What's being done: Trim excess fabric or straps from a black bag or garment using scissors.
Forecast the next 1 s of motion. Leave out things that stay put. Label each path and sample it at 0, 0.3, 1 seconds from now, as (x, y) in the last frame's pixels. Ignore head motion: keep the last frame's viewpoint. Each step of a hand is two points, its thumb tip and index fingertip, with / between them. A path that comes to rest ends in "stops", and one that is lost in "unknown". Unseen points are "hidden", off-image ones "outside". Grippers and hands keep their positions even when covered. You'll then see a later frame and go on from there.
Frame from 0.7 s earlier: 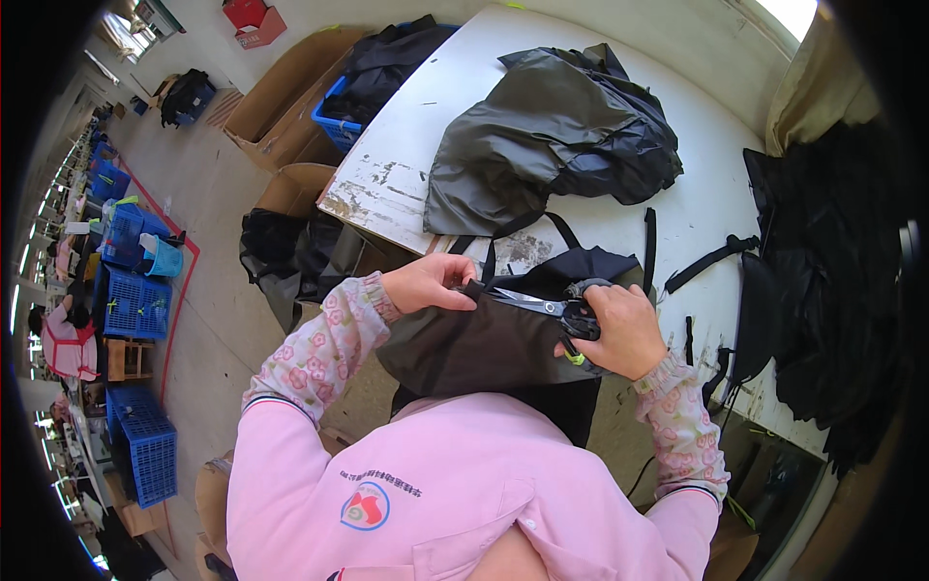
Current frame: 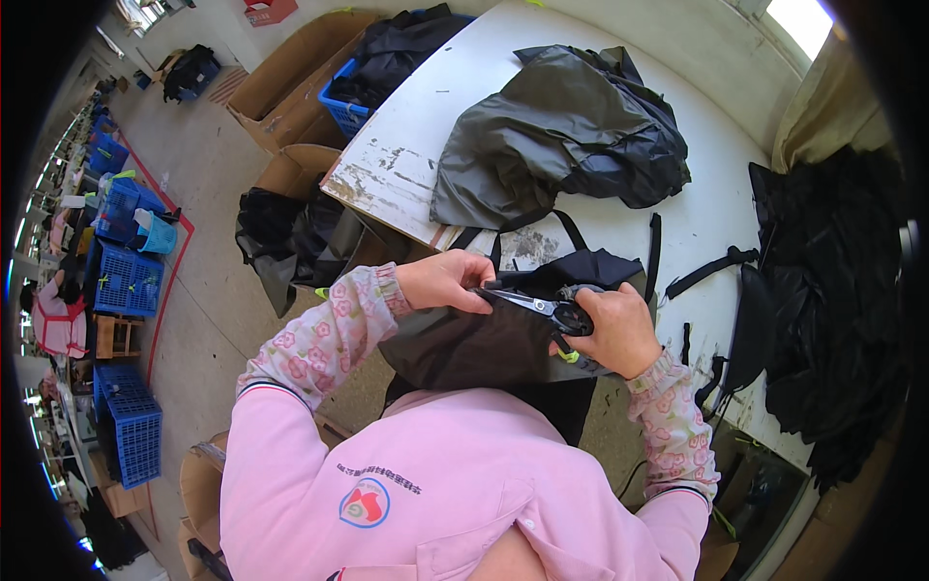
black-handled scissors: (549, 308) (575, 308) (553, 318)
left hand: (490, 315)/(485, 297) (484, 318)/(476, 295) (480, 310)/(463, 283)
right hand: (556, 345)/(588, 312) (576, 335)/(602, 317) (556, 354)/(580, 321)

